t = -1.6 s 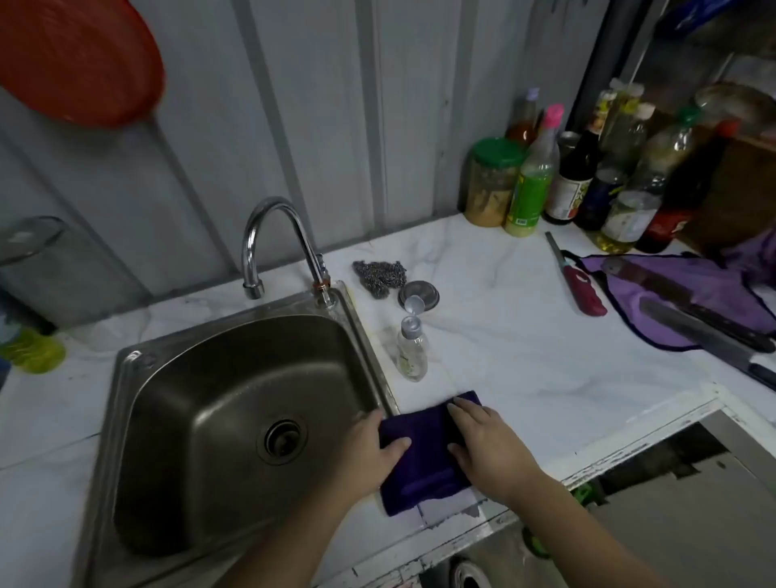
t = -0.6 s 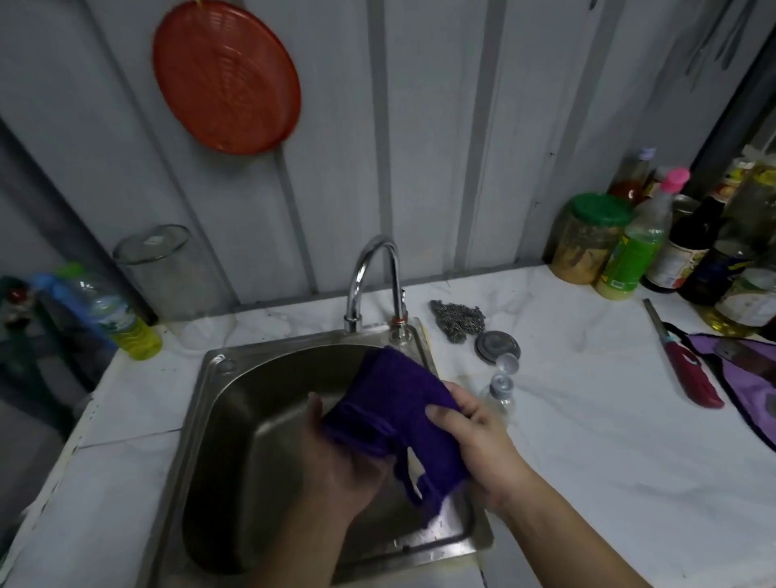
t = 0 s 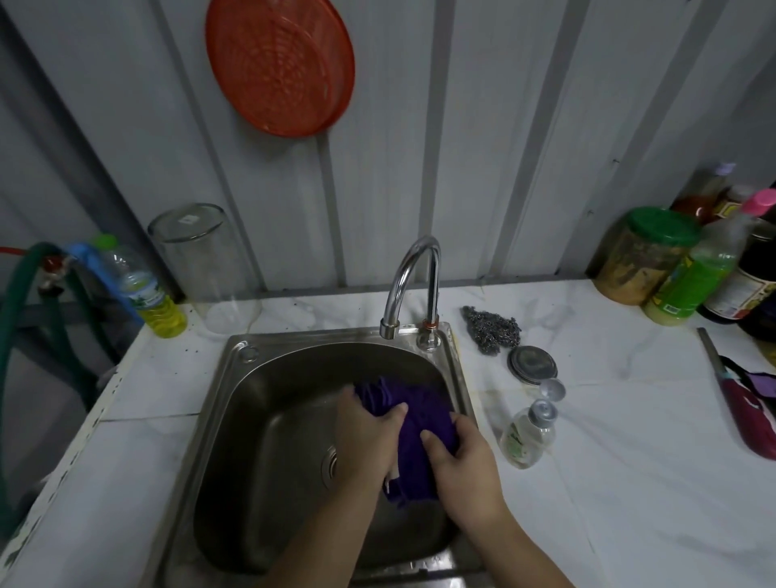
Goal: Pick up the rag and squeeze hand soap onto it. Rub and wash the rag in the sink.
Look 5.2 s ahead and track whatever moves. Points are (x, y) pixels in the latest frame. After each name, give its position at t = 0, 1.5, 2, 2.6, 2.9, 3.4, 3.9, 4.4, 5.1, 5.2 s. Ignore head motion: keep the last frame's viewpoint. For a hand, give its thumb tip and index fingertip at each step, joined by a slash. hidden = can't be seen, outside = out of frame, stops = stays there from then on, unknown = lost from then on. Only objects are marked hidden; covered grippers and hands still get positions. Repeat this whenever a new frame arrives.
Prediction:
purple rag: (413, 434) (437, 426) (439, 440) (436, 437) (433, 436) (432, 430) (426, 432) (405, 401) (361, 389) (368, 414)
small clear hand soap bottle: (529, 435) (519, 404) (492, 351) (480, 351) (477, 347) (509, 392) (542, 434) (536, 437) stops
left hand: (405, 404)/(373, 380) (420, 406)/(419, 379) (417, 416)/(417, 387) (412, 414)/(414, 386) (409, 412)/(411, 383) (406, 411)/(408, 383) (401, 412)/(401, 385) (389, 413)/(390, 394) (348, 374)/(366, 398) (353, 382)/(372, 390)
right hand: (425, 435)/(427, 422) (523, 415)/(515, 386) (509, 351)/(487, 337) (494, 348)/(472, 336) (490, 343)/(469, 330) (494, 401)/(501, 374) (522, 435)/(544, 427) (416, 405)/(406, 405) (335, 366)/(352, 404) (359, 339)/(368, 382)

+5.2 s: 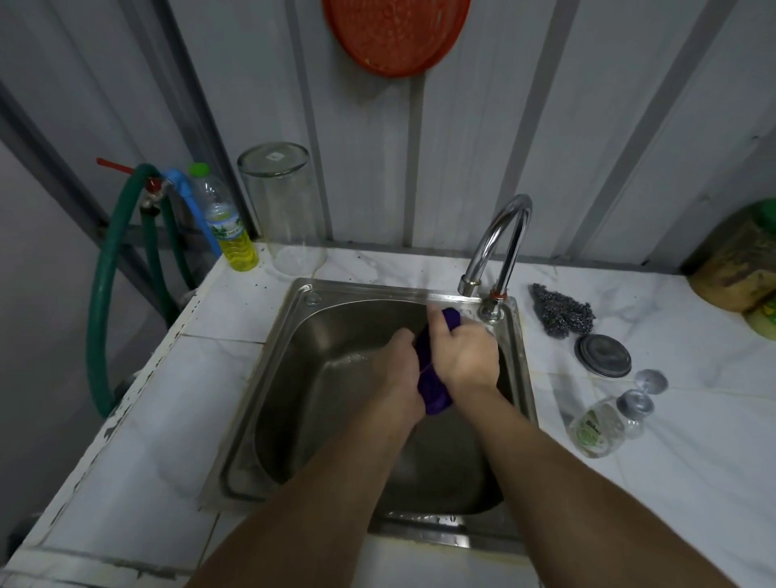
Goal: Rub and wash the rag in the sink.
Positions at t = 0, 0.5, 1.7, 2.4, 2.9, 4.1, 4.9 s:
purple rag: (432, 370) (425, 376) (430, 361) (429, 363) (419, 345) (437, 385) (431, 389)
left hand: (419, 337)/(436, 348) (408, 328)/(423, 342) (380, 314)/(411, 339) (408, 322)/(417, 340) (417, 318)/(431, 337) (437, 324)/(453, 349) (433, 341)/(448, 355)
right hand: (435, 293)/(435, 339) (429, 316)/(419, 359) (467, 298)/(452, 339) (455, 328)/(447, 322) (425, 326)/(419, 361) (471, 323)/(450, 347) (451, 317)/(440, 344)

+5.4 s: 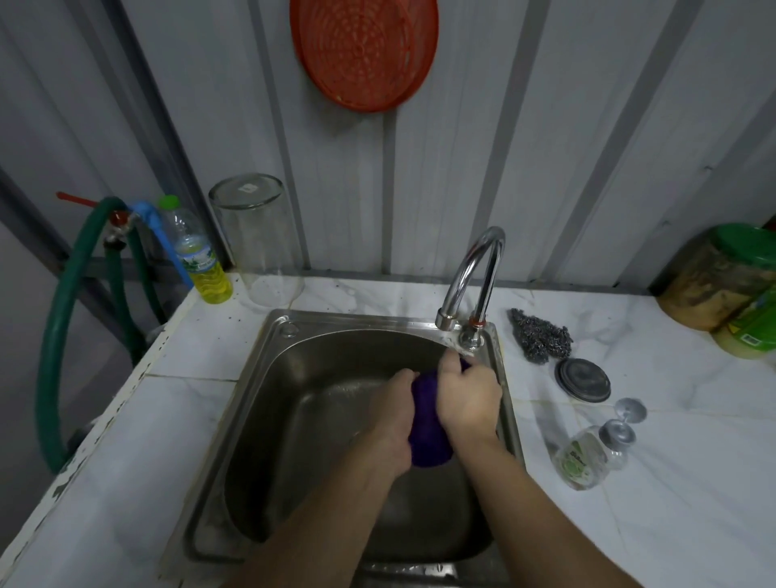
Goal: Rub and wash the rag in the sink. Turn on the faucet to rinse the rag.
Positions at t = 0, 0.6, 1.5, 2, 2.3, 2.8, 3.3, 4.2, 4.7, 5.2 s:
purple rag: (427, 418) (421, 383) (432, 407) (443, 411) (438, 393) (442, 370) (446, 368) (436, 372) (416, 378) (433, 405)
left hand: (421, 373)/(438, 386) (405, 354)/(416, 366) (415, 358)/(431, 372) (452, 368)/(455, 386) (438, 371)/(431, 369) (434, 337)/(444, 339) (431, 334)/(446, 336) (424, 341)/(438, 342) (405, 320)/(420, 349) (432, 360)/(447, 367)
right hand: (450, 346)/(435, 373) (410, 364)/(402, 397) (445, 348)/(432, 374) (472, 331)/(455, 360) (507, 298)/(493, 300) (482, 287)/(476, 294) (494, 294)/(487, 300) (498, 295)/(493, 298) (422, 343)/(418, 345) (430, 334)/(423, 355)

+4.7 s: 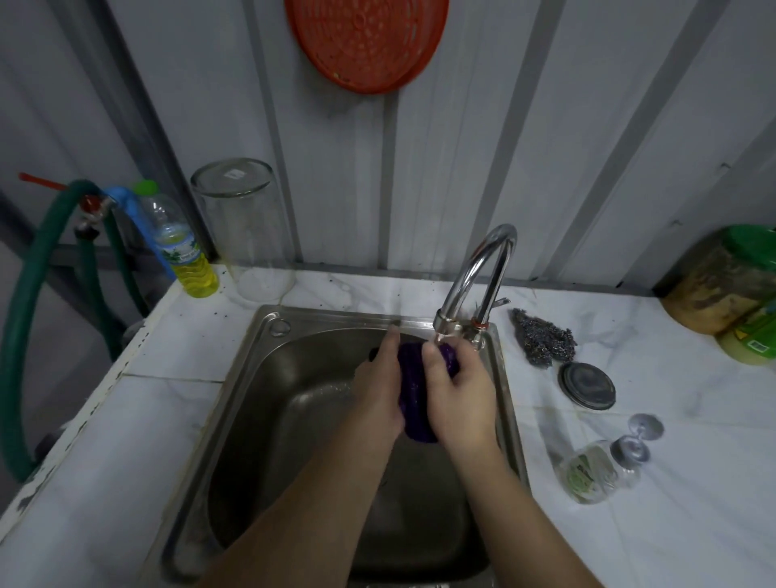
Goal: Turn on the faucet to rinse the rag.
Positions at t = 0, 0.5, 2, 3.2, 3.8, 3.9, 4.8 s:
purple rag: (416, 388) (432, 416) (411, 378) (419, 372) (429, 398) (430, 378) (427, 392)
left hand: (405, 325)/(420, 355) (432, 368)/(448, 376) (403, 344)/(424, 366) (408, 334)/(430, 369) (423, 349)/(440, 360) (414, 336)/(430, 356) (396, 368)/(411, 381)
right hand: (424, 351)/(420, 354) (430, 339)/(423, 361) (405, 398)/(408, 379) (402, 384)/(402, 419) (438, 338)/(428, 363) (408, 367)/(417, 370) (451, 328)/(446, 359)

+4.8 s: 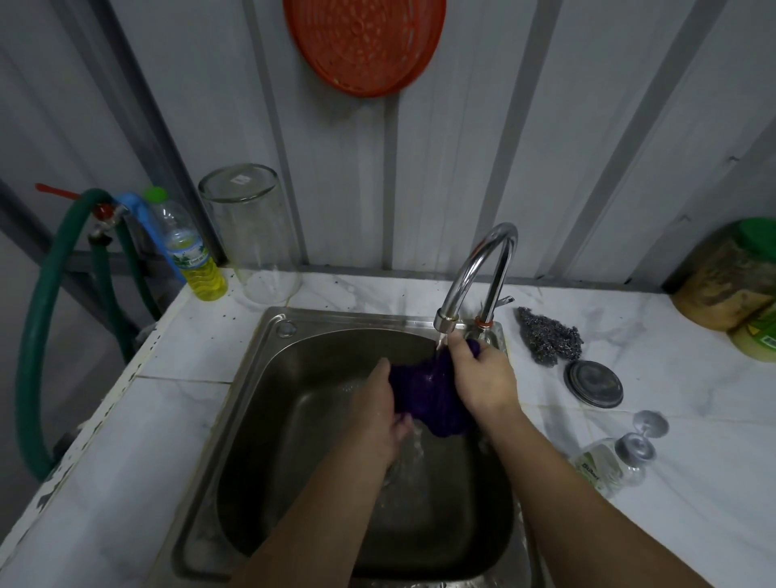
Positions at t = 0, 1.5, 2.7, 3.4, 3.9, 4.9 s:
left hand: (399, 368)/(414, 381) (427, 340)/(437, 358) (416, 343)/(423, 356) (424, 339)/(421, 348) (431, 332)/(446, 373) (417, 331)/(415, 345)
right hand: (453, 327)/(449, 358) (445, 343)/(437, 355) (420, 378)/(417, 367) (446, 343)/(443, 355) (402, 391)/(418, 379) (415, 386)/(417, 363)

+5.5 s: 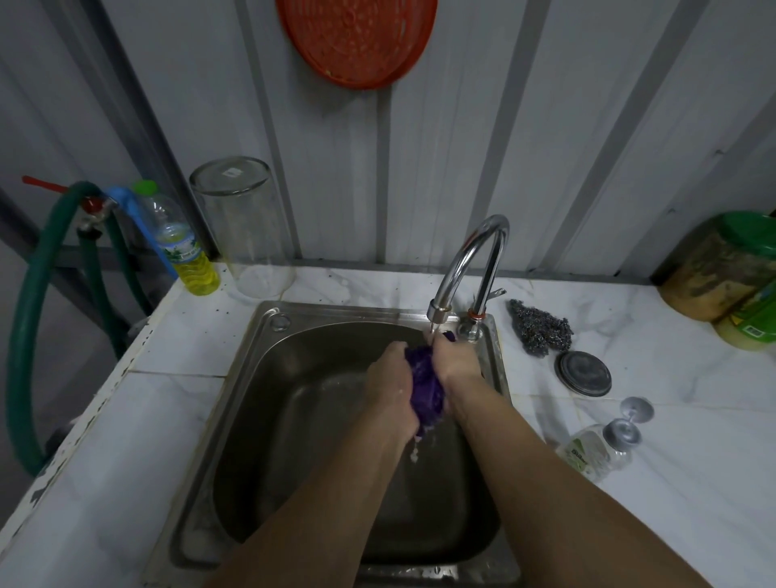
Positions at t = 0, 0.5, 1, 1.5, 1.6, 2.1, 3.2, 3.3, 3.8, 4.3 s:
purple rag: (424, 386) (419, 359) (420, 370) (421, 367) (406, 364) (420, 386) (430, 372) (435, 371) (427, 374) (431, 369)
left hand: (416, 349)/(431, 358) (411, 324)/(428, 351) (411, 327)/(424, 344) (420, 321)/(441, 358) (430, 345)/(436, 357) (451, 393)/(447, 402) (421, 318)/(430, 346) (429, 332)/(422, 345) (407, 328)/(406, 336) (425, 339)/(447, 354)
right hand: (426, 333)/(419, 347) (400, 351)/(404, 367) (430, 324)/(425, 337) (407, 379)/(407, 366) (426, 369)/(416, 369) (425, 337)/(424, 335) (427, 350)/(435, 348) (437, 347)/(442, 344) (440, 324)/(431, 335) (461, 337)/(431, 340)

